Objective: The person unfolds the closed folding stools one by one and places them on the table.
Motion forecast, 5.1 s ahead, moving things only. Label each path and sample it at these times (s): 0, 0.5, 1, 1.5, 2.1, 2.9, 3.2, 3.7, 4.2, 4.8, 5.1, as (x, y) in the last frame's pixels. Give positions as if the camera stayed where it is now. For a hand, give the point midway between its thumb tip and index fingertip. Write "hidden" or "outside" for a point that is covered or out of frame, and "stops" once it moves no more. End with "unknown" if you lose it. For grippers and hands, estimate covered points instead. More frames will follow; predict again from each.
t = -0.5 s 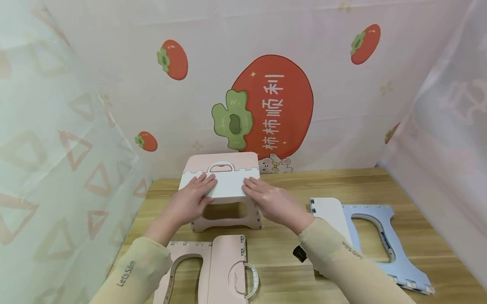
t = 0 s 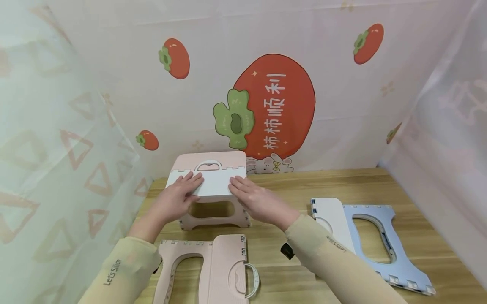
pink and white folding stool: (210, 187) (199, 185) (193, 184) (191, 183) stops
right hand: (230, 194) (223, 196) (217, 194) (215, 193) (214, 190) (217, 194) (225, 202) (238, 218) (242, 233) (247, 245) (248, 250)

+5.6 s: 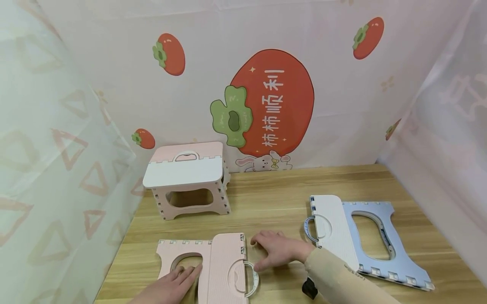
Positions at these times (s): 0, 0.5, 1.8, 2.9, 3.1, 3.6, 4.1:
pink and white folding stool: (207, 272) (207, 272) (215, 266) (224, 261) (224, 259) (226, 258) (229, 255)
left hand: (195, 289) (195, 290) (202, 292) (216, 303) (215, 299) (219, 296) (221, 296)
right hand: (249, 258) (254, 271) (262, 263) (264, 252) (265, 251) (266, 249) (270, 248)

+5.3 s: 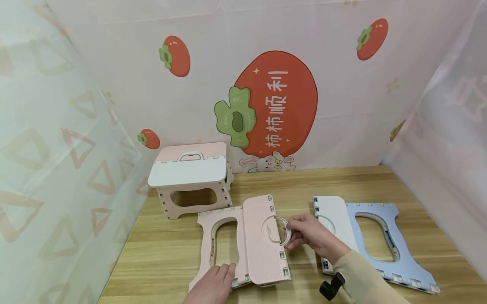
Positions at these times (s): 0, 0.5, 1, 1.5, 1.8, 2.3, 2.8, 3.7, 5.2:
pink and white folding stool: (242, 244) (245, 241) (246, 240) (245, 238) (245, 237) (246, 235) (248, 235) (252, 233) (257, 230)
left hand: (228, 274) (230, 276) (231, 275) (229, 275) (228, 275) (227, 277) (229, 279) (236, 277) (247, 276)
right hand: (281, 231) (282, 226) (282, 224) (279, 219) (278, 217) (278, 214) (280, 212) (281, 208) (283, 203)

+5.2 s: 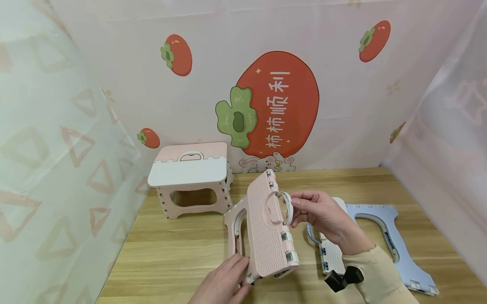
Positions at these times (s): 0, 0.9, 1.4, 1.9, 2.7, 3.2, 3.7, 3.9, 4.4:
pink and white folding stool: (258, 231) (263, 229) (266, 228) (269, 226) (268, 223) stops
left hand: (247, 277) (256, 275) (259, 275) (262, 269) (265, 267) stops
right hand: (284, 204) (287, 201) (287, 199) (284, 196) (278, 192) (277, 194) (281, 195) (286, 201) (285, 227)

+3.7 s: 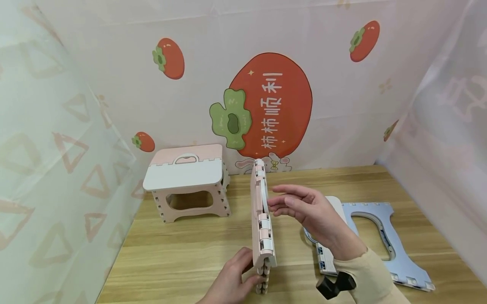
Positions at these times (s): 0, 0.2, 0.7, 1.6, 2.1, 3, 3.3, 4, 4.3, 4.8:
right hand: (275, 195) (280, 201) (280, 227) (273, 254) (271, 260) (265, 265) stops

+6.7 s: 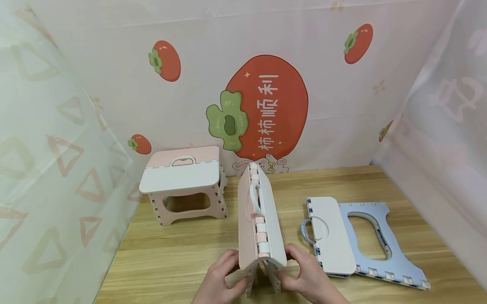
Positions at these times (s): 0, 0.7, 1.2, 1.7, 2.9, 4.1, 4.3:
right hand: (272, 266) (277, 265) (280, 264) (282, 263) (288, 260) stops

